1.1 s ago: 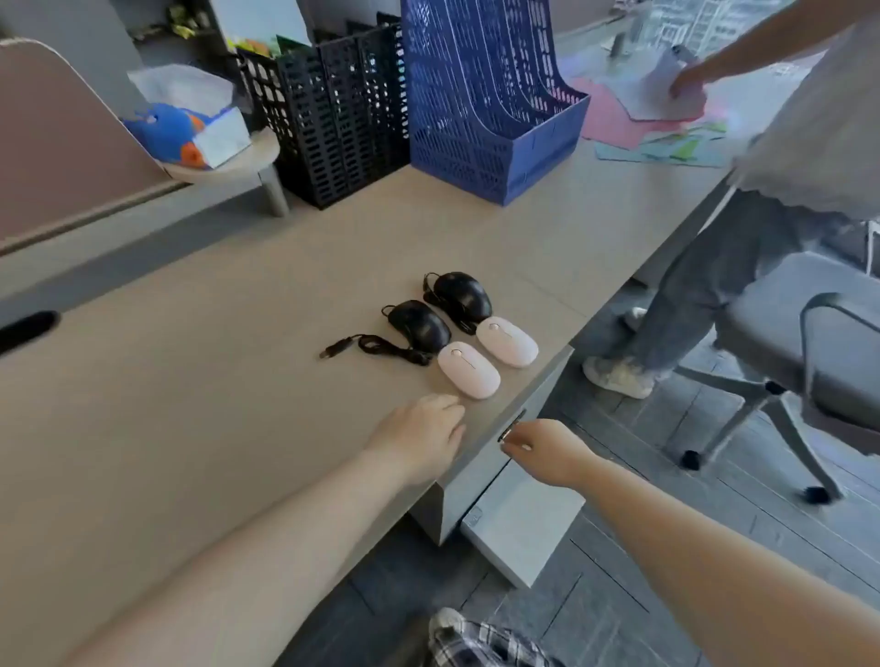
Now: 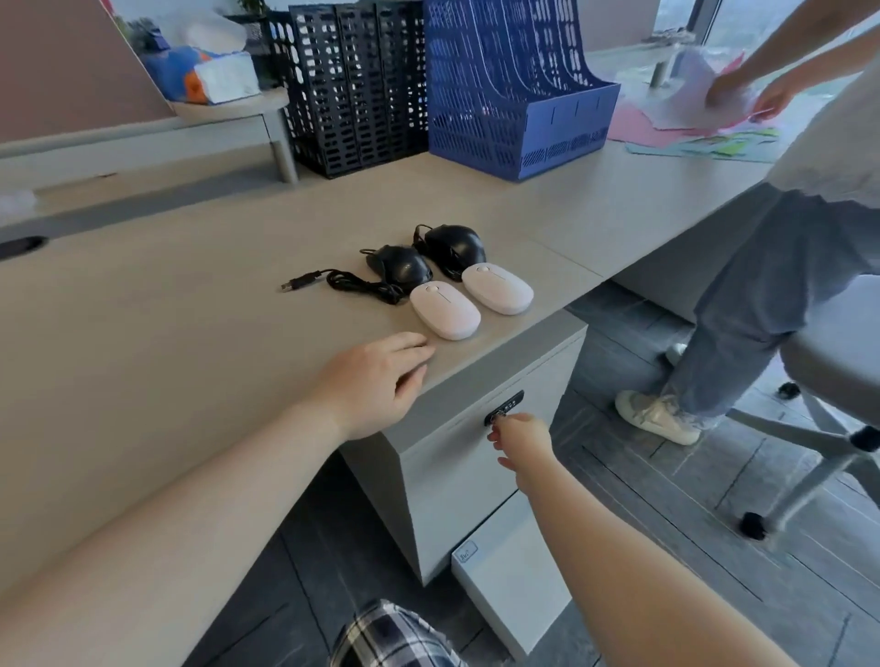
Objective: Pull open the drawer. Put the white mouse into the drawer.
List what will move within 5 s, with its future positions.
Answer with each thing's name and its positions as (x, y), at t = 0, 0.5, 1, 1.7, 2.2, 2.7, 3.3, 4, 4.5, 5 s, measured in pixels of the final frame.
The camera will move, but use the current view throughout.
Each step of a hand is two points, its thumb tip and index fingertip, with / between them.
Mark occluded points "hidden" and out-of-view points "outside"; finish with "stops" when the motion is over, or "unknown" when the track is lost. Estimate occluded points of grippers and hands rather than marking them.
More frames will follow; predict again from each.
wooden drawer: (478, 433) (487, 453) (489, 452) (565, 520) (576, 518) stops
white wireless mouse: (445, 309) (445, 309) (445, 309) (445, 309) (445, 309) (449, 311) (474, 318) (535, 459) (518, 469) (544, 445)
white wireless mouse: (498, 287) (498, 287) (498, 287) (498, 287) (498, 287) (496, 288) (516, 302) (556, 432) (533, 437) (534, 439)
left hand: (419, 368)/(433, 349) (428, 375)/(431, 340) (438, 405)/(430, 344) (447, 434)/(433, 371) (450, 408)/(441, 368) (476, 337)/(433, 287) (517, 336)/(448, 279) (563, 480)/(508, 414) (542, 486)/(493, 418) (540, 448)/(520, 425)
right hand: (502, 427)/(492, 428) (507, 413)/(491, 383) (521, 420)/(504, 410) (628, 513)/(657, 542) (589, 479)/(609, 498) (498, 305)/(516, 270) (509, 312)/(532, 269) (550, 460)/(565, 408) (525, 455)/(540, 413) (550, 406)/(551, 409)

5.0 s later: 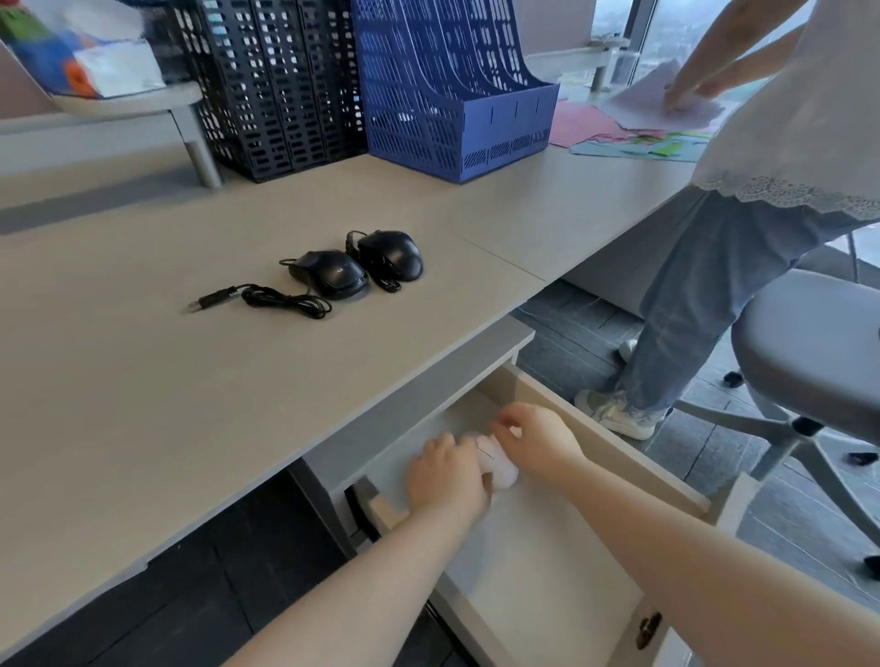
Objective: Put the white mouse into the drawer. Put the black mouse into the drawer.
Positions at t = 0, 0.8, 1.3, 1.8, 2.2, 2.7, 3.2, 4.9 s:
wooden drawer: (550, 550) (550, 550) (550, 550) (550, 550) (550, 550) (550, 550) (550, 550) (480, 498)
white wireless mouse: (494, 463) (451, 482) (451, 482) (451, 482) (451, 482) (451, 482) (451, 482) hidden
black wired mouse: (331, 274) (331, 274) (327, 272) (380, 345) (489, 436) (492, 505) (503, 550) (403, 476)
black wired mouse: (390, 256) (390, 256) (381, 256) (443, 315) (548, 425) (547, 490) (537, 513) (456, 447)
left hand: (488, 468)/(468, 444) (366, 308)/(319, 257) (362, 289)/(343, 261) (372, 364)/(394, 316) (498, 491)/(526, 428) (497, 539)/(513, 500) (520, 574)/(521, 528) (383, 343)/(354, 318)
right hand: (498, 422)/(500, 424) (379, 292)/(403, 244) (374, 269)/(384, 227) (432, 339)/(439, 283) (534, 453)/(536, 407) (545, 516)/(542, 475) (541, 547)/(535, 492) (558, 449)/(541, 449)

